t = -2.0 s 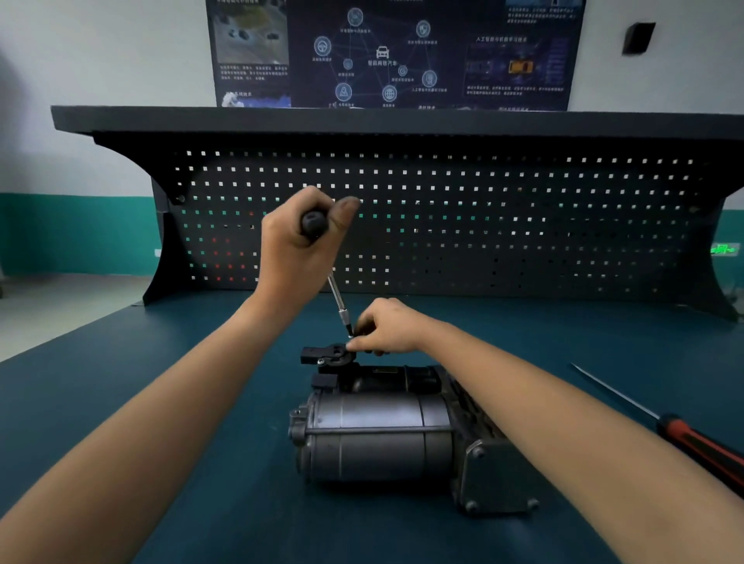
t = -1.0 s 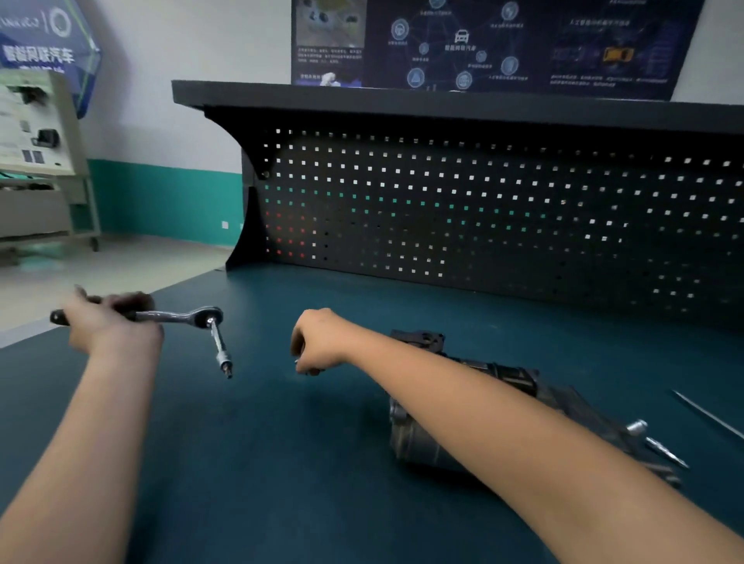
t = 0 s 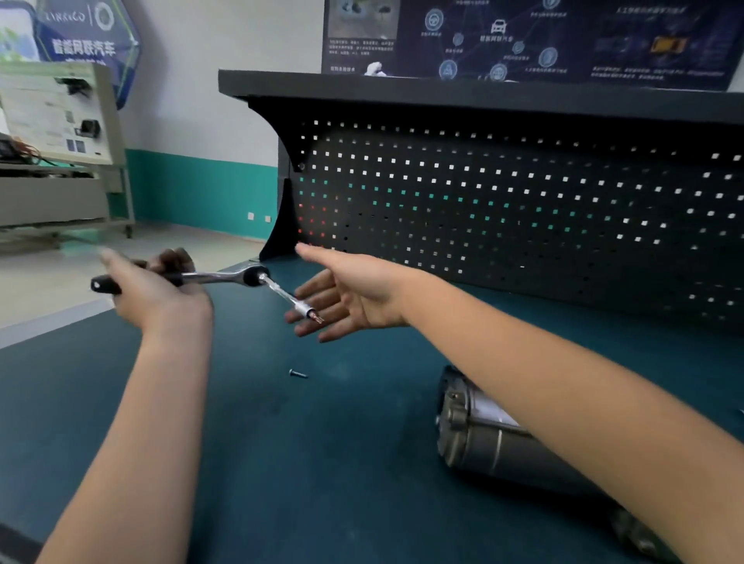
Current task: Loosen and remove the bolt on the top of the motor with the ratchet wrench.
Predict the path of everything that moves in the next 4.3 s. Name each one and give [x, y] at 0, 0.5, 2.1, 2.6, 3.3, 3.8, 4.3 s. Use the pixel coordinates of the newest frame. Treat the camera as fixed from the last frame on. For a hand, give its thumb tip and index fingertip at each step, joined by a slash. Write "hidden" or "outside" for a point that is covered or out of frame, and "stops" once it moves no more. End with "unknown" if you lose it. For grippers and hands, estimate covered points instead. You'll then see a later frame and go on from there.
ratchet wrench with black handle and extension bar: [209, 278] [425, 203] [438, 217] [445, 236] [446, 216] [480, 223] [461, 207]
small silver bolt: hidden hidden hidden hidden [467, 350] [487, 350] [471, 349]
left hand: [113, 239]/[140, 259] [387, 144]/[414, 161] [380, 169]/[387, 199] [383, 181]/[413, 231] [393, 168]/[418, 190] [453, 174]/[471, 198] [410, 160]/[432, 178]
right hand: [294, 253]/[296, 298] [436, 256]/[464, 274] [440, 284]/[451, 307] [457, 246]/[483, 287] [438, 252]/[478, 287] [452, 256]/[479, 279] [473, 229]/[483, 255]

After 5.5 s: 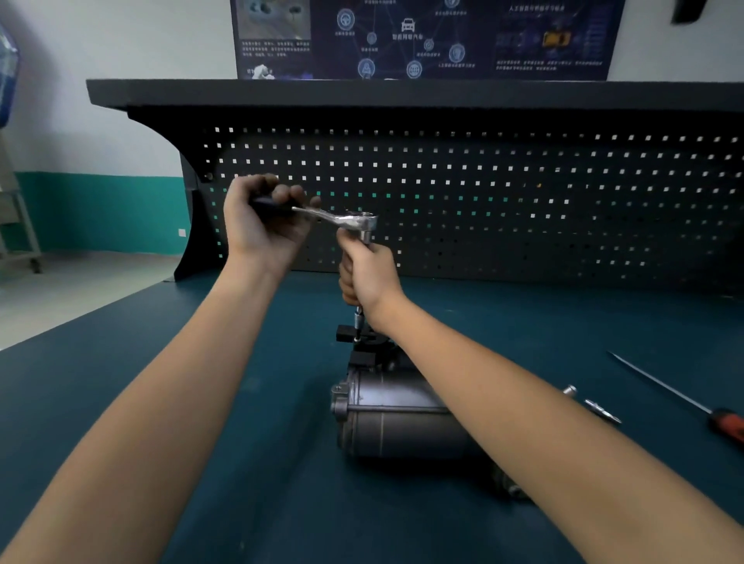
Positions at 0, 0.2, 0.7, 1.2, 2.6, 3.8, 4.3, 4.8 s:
ratchet wrench with black handle and extension bar: [314, 213] [311, 216] [322, 218] [325, 214] [293, 221] [323, 206] [300, 214] [334, 212]
left hand: [269, 176]/[273, 184] [272, 182]/[276, 187] [272, 170]/[287, 191] [239, 170]/[280, 188] [262, 205]/[280, 208] [259, 187]/[278, 182] [270, 190]/[279, 196] [295, 169]/[306, 187]
right hand: [338, 234]/[359, 266] [322, 240]/[350, 265] [332, 242]/[354, 264] [335, 239]/[346, 271] [301, 259]/[321, 283] [338, 237]/[349, 272] [315, 260]/[335, 281] [333, 255]/[348, 275]

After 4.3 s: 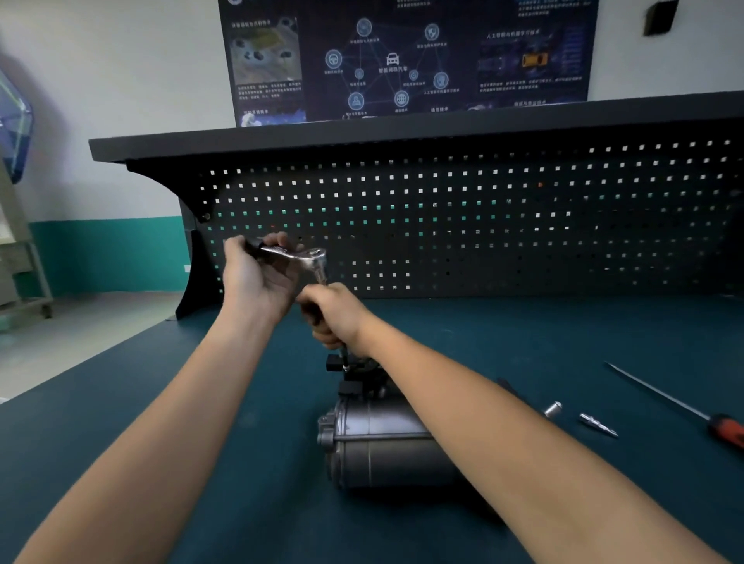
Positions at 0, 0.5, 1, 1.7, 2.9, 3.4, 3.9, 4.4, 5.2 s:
ratchet wrench with black handle and extension bar: [282, 252] [311, 251] [293, 247] [303, 244] [296, 248] [296, 272] [301, 243] [312, 272] [297, 242]
left hand: [254, 232]/[262, 238] [266, 218]/[278, 233] [263, 227]/[271, 239] [221, 215]/[255, 225] [258, 232]/[274, 242] [295, 290]/[304, 279] [268, 219]/[274, 227] [281, 285]/[296, 282] [241, 216]/[254, 219]
right hand: [300, 294]/[319, 314] [318, 289]/[332, 307] [302, 297]/[319, 313] [321, 282]/[331, 309] [307, 281]/[321, 322] [296, 296]/[320, 328] [305, 297]/[327, 322] [315, 290]/[327, 324] [321, 268]/[343, 299]

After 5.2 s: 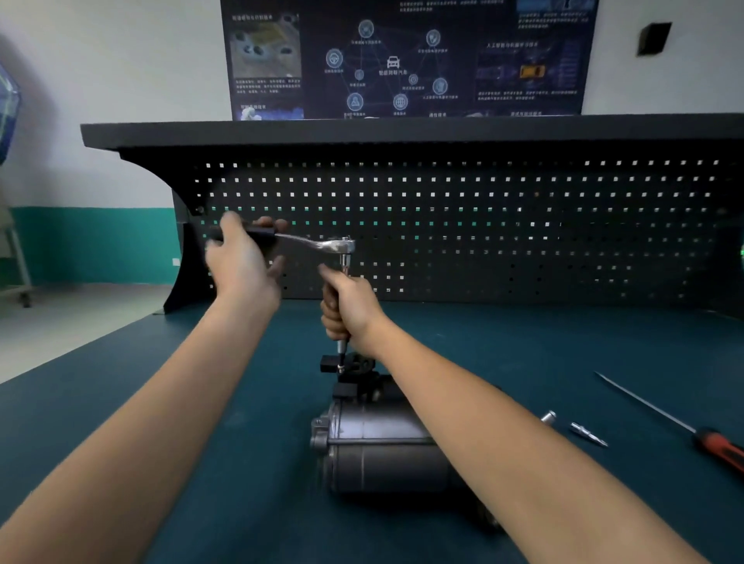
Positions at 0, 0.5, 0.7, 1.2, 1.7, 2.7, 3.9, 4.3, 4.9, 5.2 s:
ratchet wrench with black handle and extension bar: [296, 240] [293, 243] [292, 241] [328, 266] [287, 242] [305, 245] [292, 245] [315, 231] [304, 245] [284, 239]
left hand: [240, 211]/[253, 214] [215, 221]/[237, 224] [253, 226]/[271, 227] [345, 301]/[347, 289] [259, 222]/[280, 224] [271, 213]/[264, 225] [237, 216]/[251, 226] [283, 199]/[281, 203] [289, 223]/[280, 228] [266, 224]/[268, 224]
right hand: [319, 267]/[340, 299] [313, 272]/[337, 307] [300, 275]/[324, 306] [316, 289]/[322, 304] [294, 282]/[320, 311] [308, 283]/[329, 310] [310, 290]/[327, 321] [325, 286]/[340, 313] [313, 261]/[327, 299] [297, 276]/[323, 306]

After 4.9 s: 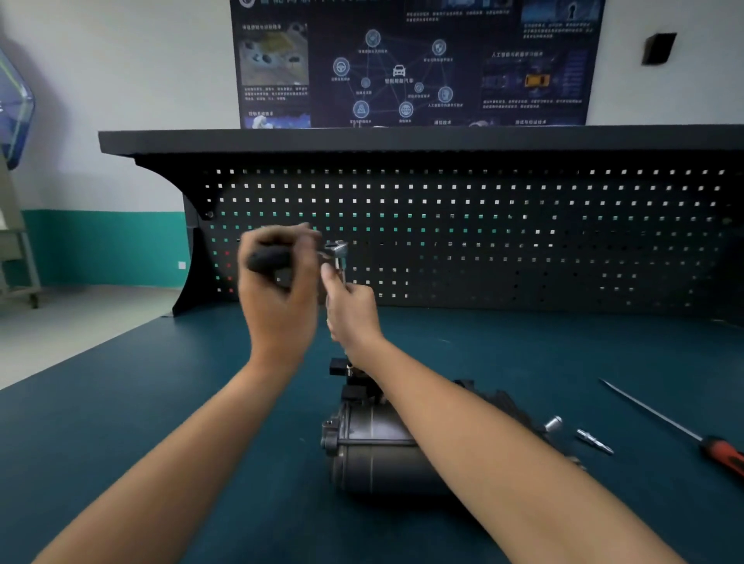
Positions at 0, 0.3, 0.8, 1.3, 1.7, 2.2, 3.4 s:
ratchet wrench with black handle and extension bar: [317, 251] [296, 244] [304, 258] [327, 241] [349, 245] [341, 239] [295, 252]
left hand: [305, 230]/[297, 235] [279, 230]/[281, 230] [281, 233]/[270, 241] [282, 198]/[286, 207] [285, 198]/[303, 211] [275, 188]/[291, 204] [245, 218]/[269, 249]
right hand: [324, 266]/[337, 303] [308, 281]/[334, 310] [315, 278]/[329, 320] [336, 281]/[345, 315] [345, 291]/[355, 321] [339, 287]/[346, 316] [339, 351]/[348, 358]

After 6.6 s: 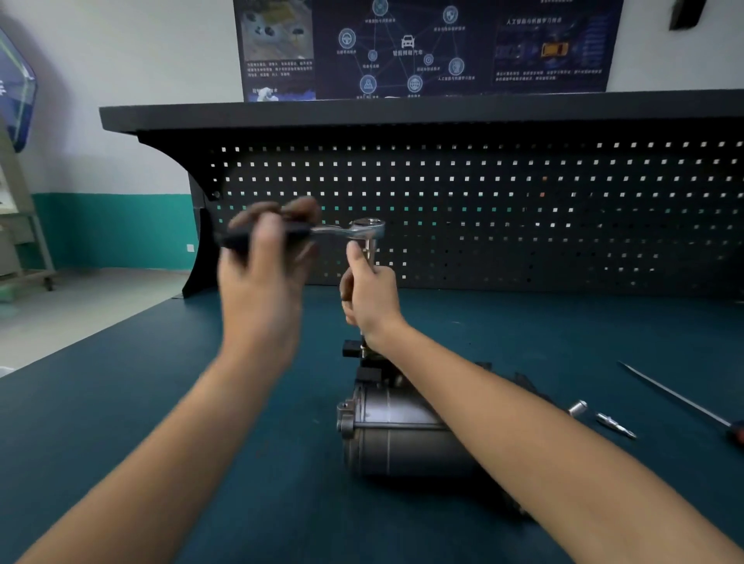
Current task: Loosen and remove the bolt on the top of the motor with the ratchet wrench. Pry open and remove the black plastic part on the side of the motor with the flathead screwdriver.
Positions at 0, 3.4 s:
ratchet wrench with black handle and extension bar: [325, 231] [161, 426]
left hand: [278, 216]/[280, 219] [207, 360]/[202, 375]
right hand: [345, 241]/[342, 294] [371, 359]/[366, 333]

